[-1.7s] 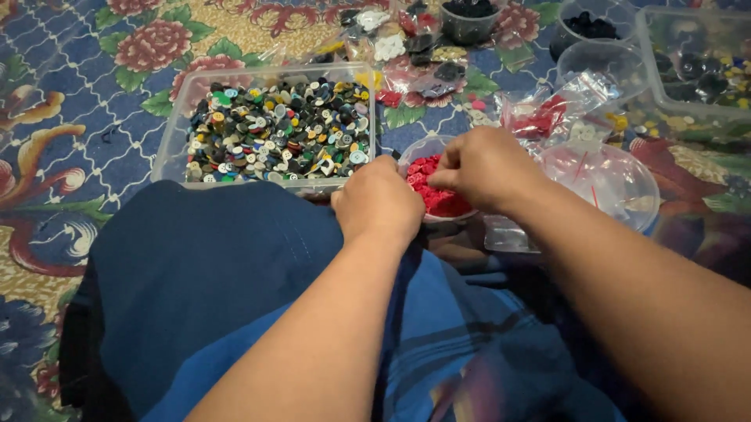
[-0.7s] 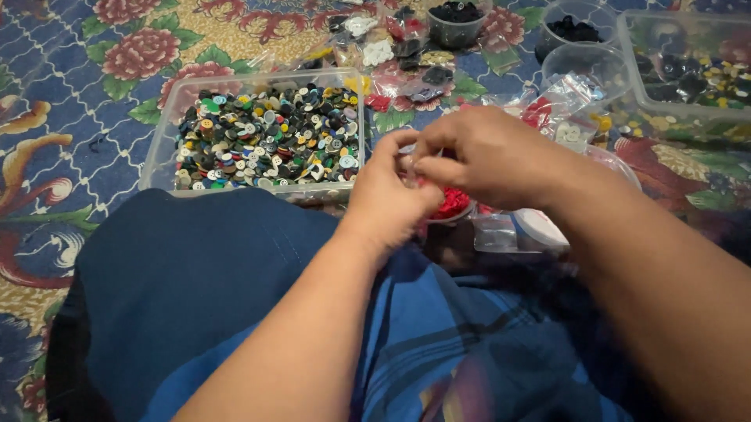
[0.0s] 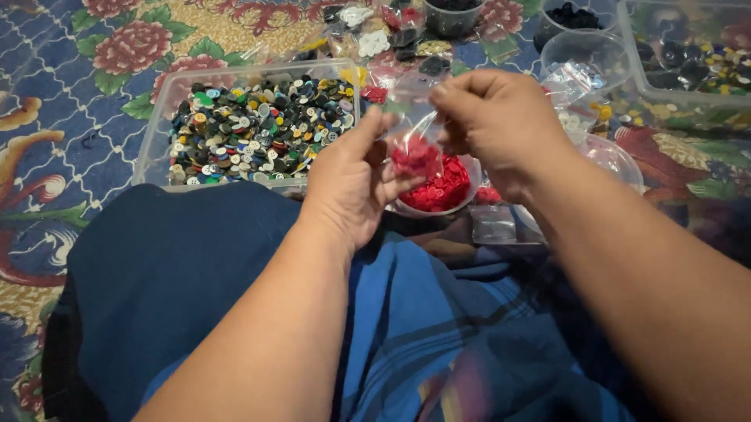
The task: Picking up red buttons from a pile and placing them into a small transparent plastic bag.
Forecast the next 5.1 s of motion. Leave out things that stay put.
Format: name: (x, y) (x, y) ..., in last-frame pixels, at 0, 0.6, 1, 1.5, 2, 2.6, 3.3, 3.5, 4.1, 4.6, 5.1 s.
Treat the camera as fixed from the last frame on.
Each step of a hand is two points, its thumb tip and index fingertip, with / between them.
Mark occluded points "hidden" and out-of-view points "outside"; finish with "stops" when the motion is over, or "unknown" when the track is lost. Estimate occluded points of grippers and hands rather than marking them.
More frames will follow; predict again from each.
small clear zip bag of red buttons: (414, 143) (429, 176) (432, 188) (508, 116) stops
small clear zip bag with red strip: hidden hidden hidden hidden (546, 195) (463, 180) (439, 176) (436, 173) (439, 178) (437, 185) (440, 179)
left hand: (371, 110)/(400, 119) (412, 151)/(417, 154) (424, 153)/(425, 159) (414, 155)/(412, 152) (420, 158)/(420, 153) (447, 181)/(449, 184) (405, 165)/(410, 158) (442, 177)/(423, 160) (437, 171)/(441, 178) (429, 176)/(432, 181) (448, 172)/(445, 178)
right hand: (438, 96)/(434, 104) (435, 147)/(430, 154) (448, 157)/(441, 163) (526, 178)/(537, 157) (551, 178)/(553, 175) (466, 171)/(459, 141) (470, 167)/(472, 162) (459, 174)/(465, 174) (444, 190)/(449, 181) (448, 177)/(446, 182) (444, 189)/(449, 184)

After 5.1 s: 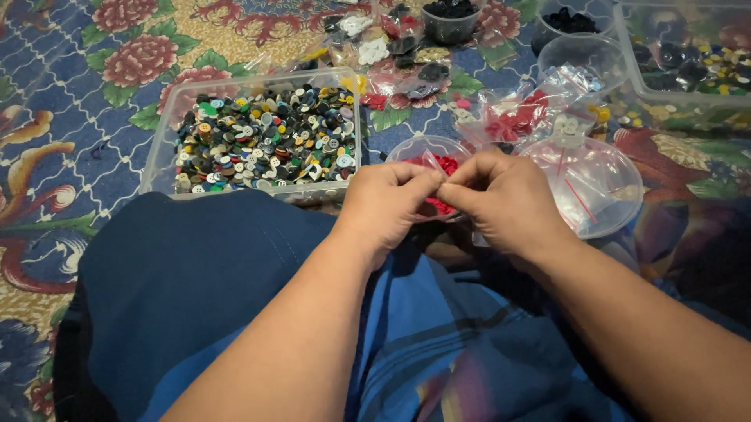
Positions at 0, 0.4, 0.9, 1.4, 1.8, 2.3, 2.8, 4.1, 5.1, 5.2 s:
small clear zip bag with red strip: (439, 184) (433, 182) (423, 174) (442, 181) (421, 186) (417, 183) (412, 179) (414, 168) stops
left hand: (446, 177)/(443, 182) (434, 193)/(431, 206) (421, 185)/(418, 202) (435, 202)/(444, 143) (430, 199)/(417, 185) (412, 189)/(410, 189) (417, 180)/(421, 171) (420, 184)/(408, 174) (422, 188)/(414, 169) (425, 185)/(415, 177)
right hand: (443, 193)/(448, 188) (449, 190)/(456, 182) (454, 217)/(436, 195) (442, 224)/(445, 214) (437, 219)/(437, 203) (434, 216)/(414, 204) (428, 185)/(420, 173) (414, 167)/(424, 174) (415, 164)/(428, 169) (419, 170)/(421, 158)

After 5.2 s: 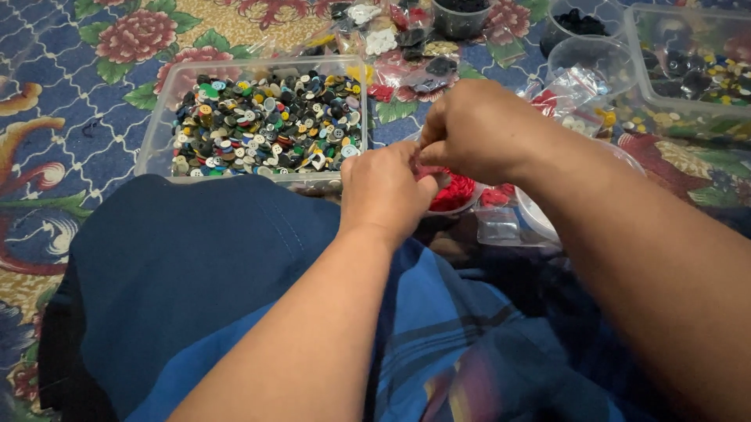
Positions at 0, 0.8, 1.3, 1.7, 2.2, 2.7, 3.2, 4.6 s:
small clear zip bag with red strip: (426, 166) (402, 148) (406, 156) (406, 157) (409, 157) (404, 152) (403, 152) (415, 164)
left hand: (432, 178)/(422, 170) (412, 157)/(393, 142) (408, 165)/(404, 157) (412, 168)/(408, 152) (420, 167)/(408, 150) (417, 161)/(394, 148) (417, 161)/(394, 151) (414, 179)/(411, 163)
right hand: (428, 164)/(430, 151) (441, 183)/(446, 183) (407, 155)/(405, 144) (412, 144)/(410, 135) (425, 148)/(410, 145) (444, 178)/(449, 174) (455, 190)/(462, 190) (418, 166)/(423, 161)

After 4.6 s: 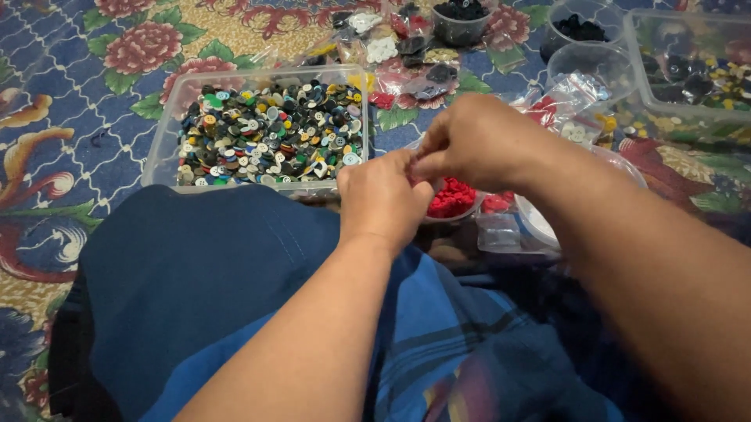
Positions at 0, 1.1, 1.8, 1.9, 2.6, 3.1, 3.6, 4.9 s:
small clear zip bag with red strip: (418, 170) (405, 164) (412, 159) (409, 157) (401, 165) (410, 171) (409, 165) (401, 154)
left hand: (417, 186)/(414, 170) (410, 171)/(404, 159) (413, 168)/(402, 152) (409, 164)/(399, 153) (415, 172)/(393, 165) (410, 175)/(409, 169) (413, 175)/(408, 159) (412, 166)/(391, 147)
right hand: (421, 173)/(425, 167) (416, 161)/(419, 159) (417, 138)/(411, 131) (424, 138)/(414, 130) (440, 190)/(441, 190) (418, 162)/(416, 168) (419, 162)/(423, 160) (439, 208)/(448, 209)

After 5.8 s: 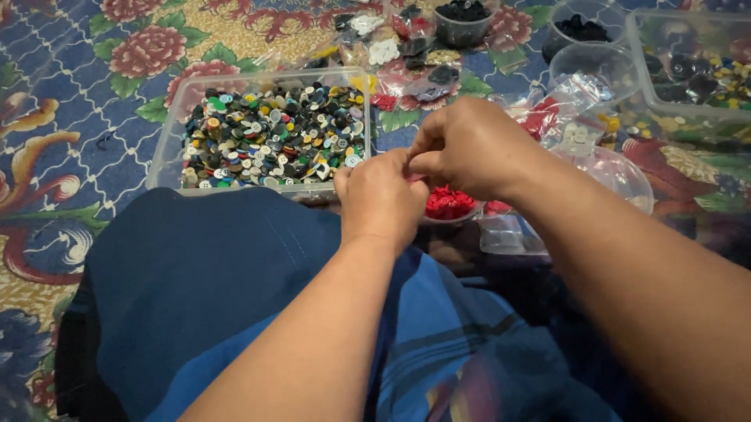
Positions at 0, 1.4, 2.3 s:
small clear zip bag with red strip: (412, 170) (423, 178) (409, 152)
left hand: (415, 180)/(413, 169) (425, 185)/(416, 184) (403, 169)/(403, 157)
right hand: (413, 170)/(418, 166) (423, 172)/(425, 170) (407, 131)/(410, 139)

